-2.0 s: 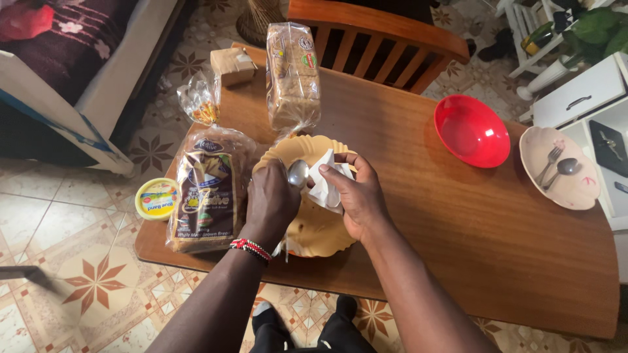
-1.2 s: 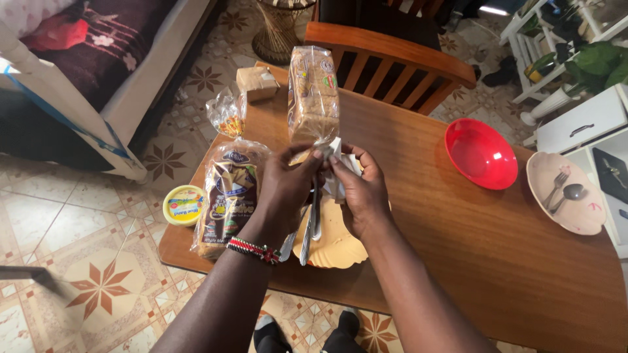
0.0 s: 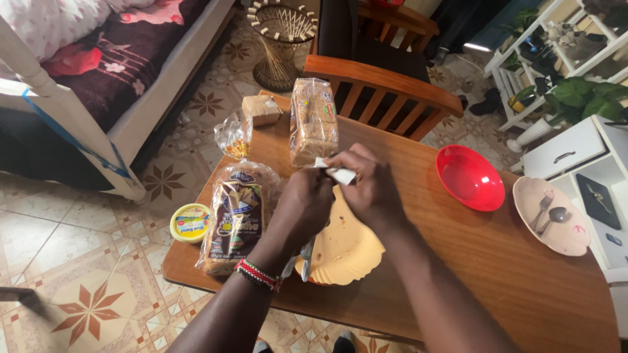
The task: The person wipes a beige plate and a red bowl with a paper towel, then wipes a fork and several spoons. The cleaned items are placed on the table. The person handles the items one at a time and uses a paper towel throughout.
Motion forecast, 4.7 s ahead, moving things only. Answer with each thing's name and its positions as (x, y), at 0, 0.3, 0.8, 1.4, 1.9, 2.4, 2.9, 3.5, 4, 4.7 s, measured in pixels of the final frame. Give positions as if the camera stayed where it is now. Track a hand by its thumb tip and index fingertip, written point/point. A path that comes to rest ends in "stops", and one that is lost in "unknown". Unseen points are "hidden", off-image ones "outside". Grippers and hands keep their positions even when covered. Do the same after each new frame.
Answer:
white paper towel: (339, 174) (338, 173) (346, 171) (349, 167) (371, 153) (346, 161) (348, 158) (334, 151) (333, 157) (340, 162)
small metal spoon: (322, 176) (324, 177) (328, 174) (327, 173) (329, 170) (329, 155) (328, 152) (323, 154) (323, 157) (328, 149)
left hand: (330, 176)/(332, 187) (331, 176)/(336, 190) (337, 177)/(339, 191) (334, 173)/(337, 187) (332, 162)/(337, 171) (329, 148)/(320, 150) (328, 149)/(336, 168) (324, 165)/(339, 166) (321, 164)/(335, 172) (329, 154)/(335, 138)
right hand: (336, 169)/(332, 159) (334, 170)/(334, 162) (337, 173)/(340, 162) (339, 165)/(347, 156) (363, 141)/(367, 140) (337, 156)/(339, 151) (334, 150)/(336, 146) (326, 146)/(328, 142) (321, 152)/(325, 149) (346, 136)/(339, 136)

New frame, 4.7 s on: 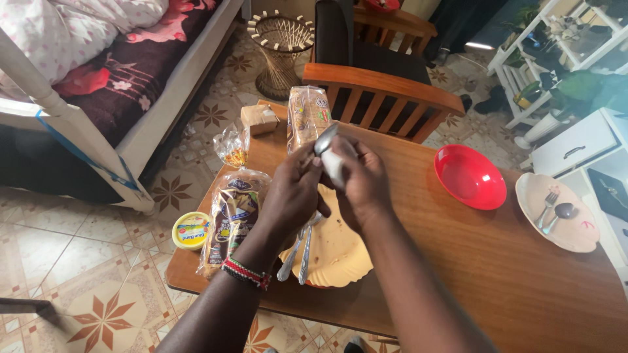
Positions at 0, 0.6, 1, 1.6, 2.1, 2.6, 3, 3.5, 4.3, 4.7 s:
white paper towel: (333, 167) (323, 155) (330, 154) (346, 138) (358, 155) (442, 167) (494, 186) (498, 199) (479, 185) (415, 171)
small metal spoon: (320, 155) (309, 151) (312, 152) (326, 151) (327, 158) (410, 174) (467, 183) (465, 195) (463, 182) (463, 182)
left hand: (320, 159)/(327, 143) (308, 155)/(322, 169) (307, 159)/(322, 166) (329, 160)/(316, 129) (333, 166)/(321, 139) (418, 167)/(426, 170) (476, 183)/(481, 190) (470, 197)/(461, 191) (463, 173)/(448, 172) (342, 168)/(329, 164)
right hand: (338, 141)/(331, 141) (316, 160)/(310, 150) (320, 152)/(320, 144) (331, 135)/(324, 136) (346, 148)/(342, 167) (445, 159)/(440, 166) (496, 180)/(488, 183) (506, 189)/(495, 192) (481, 177)/(476, 173) (415, 160)/(407, 152)

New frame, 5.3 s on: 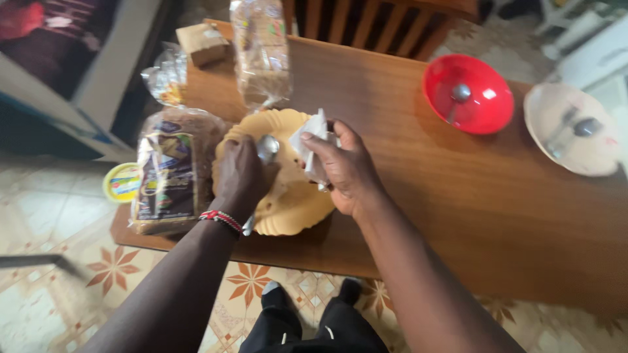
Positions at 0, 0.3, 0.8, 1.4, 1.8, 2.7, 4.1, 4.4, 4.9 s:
white paper towel: (312, 143) (317, 180) (314, 199) (264, 150) (253, 145) (262, 145) (257, 133) (259, 122) (297, 132)
large metal spoon: (257, 181) (262, 168) (248, 180) (219, 210) (210, 201) (201, 198) (185, 176) (197, 179) (200, 187)
left hand: (275, 170)/(250, 149) (268, 166)/(250, 159) (244, 161)/(246, 162) (253, 160)/(260, 152) (253, 158)/(270, 152) (242, 159)/(267, 145) (232, 137)/(260, 112) (236, 147)/(265, 116) (242, 131)/(261, 127)
right hand: (306, 134)/(309, 128) (308, 167)/(312, 155) (305, 187)/(314, 173) (254, 148)/(267, 139) (254, 147)/(254, 135) (252, 143)/(263, 140) (233, 131)/(255, 123) (254, 123)/(260, 112) (296, 116)/(304, 111)

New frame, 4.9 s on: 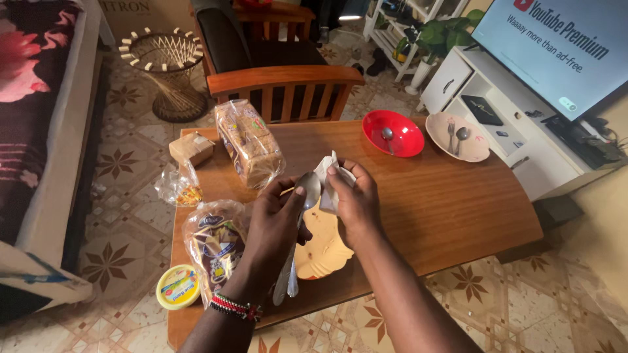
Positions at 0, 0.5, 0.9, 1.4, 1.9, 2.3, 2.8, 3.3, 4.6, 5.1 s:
white paper towel: (332, 180) (319, 186) (310, 176) (303, 185) (296, 193) (310, 166) (308, 175) (323, 163) (319, 177) (297, 187)
large metal spoon: (294, 240) (297, 239) (298, 240) (300, 226) (291, 234) (300, 210) (297, 207) (303, 206) (313, 238) (281, 248)
left hand: (304, 190)/(307, 185) (303, 177)/(302, 179) (298, 175)/(314, 187) (290, 169)/(307, 189) (287, 170)/(306, 189) (294, 175)/(308, 191) (296, 171)/(308, 176) (308, 168)/(307, 180) (313, 187)/(326, 194) (297, 187)/(309, 186)
right hand: (330, 169)/(329, 165) (312, 177)/(311, 173) (310, 180)/(307, 168) (305, 187)/(301, 179) (298, 193)/(297, 183) (307, 167)/(307, 162) (312, 182)/(308, 168) (318, 161)/(314, 161) (319, 180)/(317, 168) (308, 208)/(296, 186)

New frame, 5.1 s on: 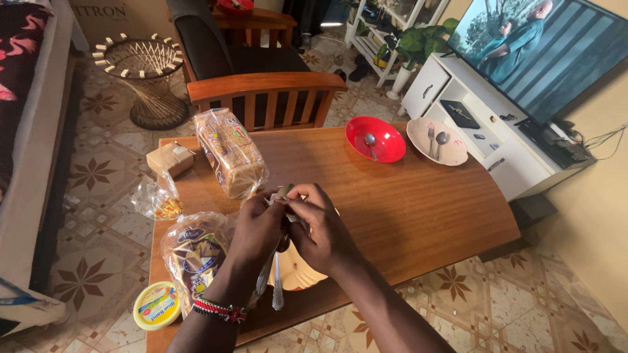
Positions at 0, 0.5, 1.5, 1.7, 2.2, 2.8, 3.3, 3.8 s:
white paper towel: (282, 201) (308, 187) (310, 182) (293, 200) (289, 194) (270, 194) (282, 169) (302, 179)
large metal spoon: (267, 263) (276, 246) (285, 242) (279, 246) (272, 228) (251, 235) (256, 217) (274, 180)
left hand: (281, 201)/(294, 199) (280, 191)/(290, 189) (286, 191)/(294, 188) (284, 187)/(293, 183) (266, 174)/(281, 171) (249, 181)/(263, 175) (253, 179)/(265, 180) (278, 163)/(285, 170)
right hand: (293, 223)/(280, 200) (305, 189)/(301, 178) (307, 183)/(306, 170) (295, 203)/(290, 182) (279, 195)/(280, 182) (264, 195)/(256, 181) (286, 163)/(283, 151) (284, 179)/(281, 178)

